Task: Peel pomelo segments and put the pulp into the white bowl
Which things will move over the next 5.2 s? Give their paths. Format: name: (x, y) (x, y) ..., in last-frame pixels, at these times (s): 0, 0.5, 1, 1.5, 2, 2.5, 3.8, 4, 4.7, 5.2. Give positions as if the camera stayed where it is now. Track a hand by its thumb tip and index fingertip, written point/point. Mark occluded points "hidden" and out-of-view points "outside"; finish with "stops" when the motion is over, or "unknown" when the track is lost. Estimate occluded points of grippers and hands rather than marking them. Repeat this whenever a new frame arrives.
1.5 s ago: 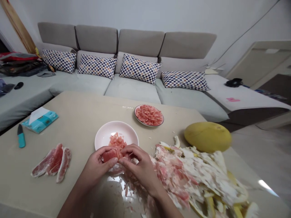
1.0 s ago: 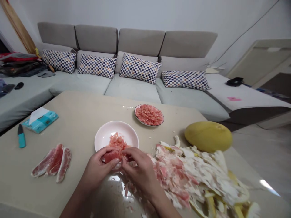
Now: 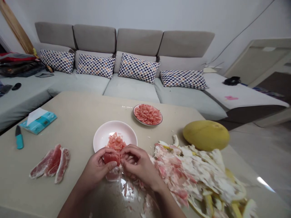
pink pomelo segment: (112, 158) (110, 157) (109, 157) (108, 158) (106, 157) (107, 157) (106, 155) (107, 155) (109, 158) (109, 157)
left hand: (117, 160)/(116, 154) (116, 159)/(114, 150) (120, 159)/(111, 146) (119, 160)/(108, 145) (118, 161)/(108, 145) (119, 161)/(109, 145) (117, 158)/(109, 148) (117, 159)/(111, 148) (116, 160)/(115, 150) (114, 157)/(113, 154)
right hand: (122, 159)/(119, 157) (122, 154)/(124, 153) (120, 155)/(120, 153) (123, 151)/(122, 151) (125, 149)/(120, 146) (123, 153)/(122, 151) (121, 154)/(117, 151) (117, 159)/(114, 157) (119, 158)/(117, 162) (119, 161)/(117, 167)

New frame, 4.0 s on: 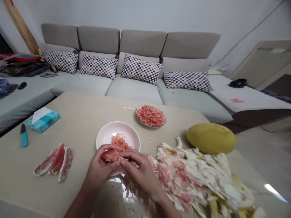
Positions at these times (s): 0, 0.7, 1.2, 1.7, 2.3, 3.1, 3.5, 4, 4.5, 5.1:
pink pomelo segment: (110, 156) (113, 158) (113, 157) (113, 154) (114, 156) (115, 157) (114, 156) (113, 155) (103, 156) (106, 153)
left hand: (121, 160)/(115, 149) (120, 161)/(118, 151) (118, 157)/(117, 155) (118, 158)/(116, 147) (119, 160)/(118, 150) (118, 161)/(118, 151) (118, 159)/(118, 150) (118, 158)/(118, 149) (112, 151)/(113, 146) (118, 145)/(118, 148)
right hand: (121, 159)/(118, 158) (123, 159)/(120, 163) (123, 162)/(120, 168) (125, 157)/(127, 147) (123, 158)/(122, 155) (123, 159)/(122, 156) (125, 155)/(121, 155) (124, 153)/(121, 152) (124, 152)/(124, 147) (122, 147)/(118, 145)

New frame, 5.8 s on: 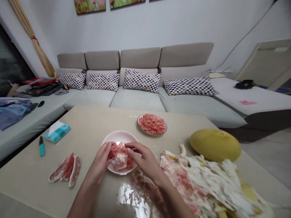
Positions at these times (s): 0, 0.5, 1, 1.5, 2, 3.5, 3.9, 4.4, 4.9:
left hand: (113, 143)/(118, 144) (123, 155)/(120, 148) (123, 161)/(120, 154) (123, 162)/(118, 155) (121, 160)/(117, 154) (115, 155)/(114, 149) (114, 155)/(116, 149) (119, 159)/(118, 149) (118, 161)/(116, 152)
right hand: (128, 149)/(124, 146) (127, 156)/(125, 153) (125, 158)/(123, 157) (123, 159)/(121, 155) (122, 155)/(123, 155) (129, 145)/(124, 144) (126, 149)/(122, 147) (120, 158)/(119, 155) (123, 159)/(119, 154)

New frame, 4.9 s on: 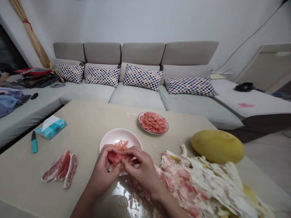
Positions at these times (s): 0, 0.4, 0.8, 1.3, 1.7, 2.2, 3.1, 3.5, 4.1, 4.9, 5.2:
left hand: (119, 162)/(118, 153) (121, 167)/(121, 152) (120, 166)/(120, 152) (120, 164)/(120, 151) (120, 157)/(116, 148) (119, 159)/(119, 150) (116, 157)/(118, 146) (117, 159)/(118, 146) (115, 152)/(117, 145) (112, 150)/(113, 150) (115, 151)/(117, 149)
right hand: (124, 160)/(120, 155) (121, 165)/(118, 158) (123, 163)/(117, 156) (123, 163)/(116, 155) (123, 161)/(116, 155) (124, 160)/(118, 157) (120, 160)/(117, 152) (123, 156)/(118, 152) (121, 155)/(117, 152) (120, 157)/(118, 150) (120, 157)/(118, 148)

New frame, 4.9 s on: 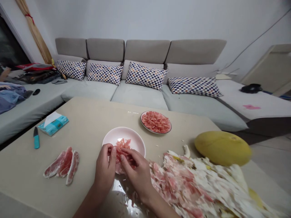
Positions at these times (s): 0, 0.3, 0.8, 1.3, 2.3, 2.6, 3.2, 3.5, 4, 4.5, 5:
pink pomelo segment: (120, 155) (123, 156) (120, 156) (116, 152) (115, 150) (122, 153) (119, 152) (121, 152) (122, 155) (122, 156) (119, 156)
pale pink pomelo membrane: hidden hidden (127, 166) (124, 162) (113, 198) (119, 190) stops
left hand: (115, 148)/(116, 149) (118, 149)/(120, 148) (118, 146)/(120, 146) (116, 142)/(117, 146) (115, 144)/(116, 143) (123, 147)/(123, 146) (125, 153)/(122, 141) (127, 154)/(123, 142) (122, 154)/(128, 152) stops
right hand: (123, 156)/(121, 149) (124, 156)/(121, 147) (127, 150)/(122, 147) (129, 147)/(125, 145) (115, 192)/(114, 193) (128, 156)/(125, 154) (127, 156)/(123, 149) (129, 152)/(126, 151) (131, 155)/(125, 152) (132, 156)/(127, 155) (138, 157)/(135, 159)

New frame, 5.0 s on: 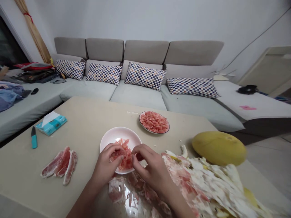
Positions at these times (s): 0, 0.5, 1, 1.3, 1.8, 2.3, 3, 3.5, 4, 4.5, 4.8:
pink pomelo segment: (116, 156) (117, 152) (123, 153) (114, 151) (123, 153) (114, 151) (120, 153) (112, 151) (113, 154) (115, 156) (120, 150)
left hand: (122, 155)/(125, 152) (124, 153)/(122, 147) (125, 156)/(125, 151) (121, 150)/(121, 145) (125, 157)/(122, 151) (120, 150)/(120, 146) (124, 155)/(122, 153) (121, 150)/(119, 149) (115, 144)/(118, 146) (113, 143)/(123, 143) (122, 151)/(120, 148)
right hand: (135, 157)/(133, 159) (146, 160)/(145, 165) (127, 154)/(126, 158) (130, 151)/(128, 146) (123, 157)/(124, 156) (126, 154)/(125, 155) (123, 156)/(123, 155) (126, 151)/(127, 151) (129, 151)/(125, 148) (119, 160)/(113, 157) (124, 155)/(122, 151)

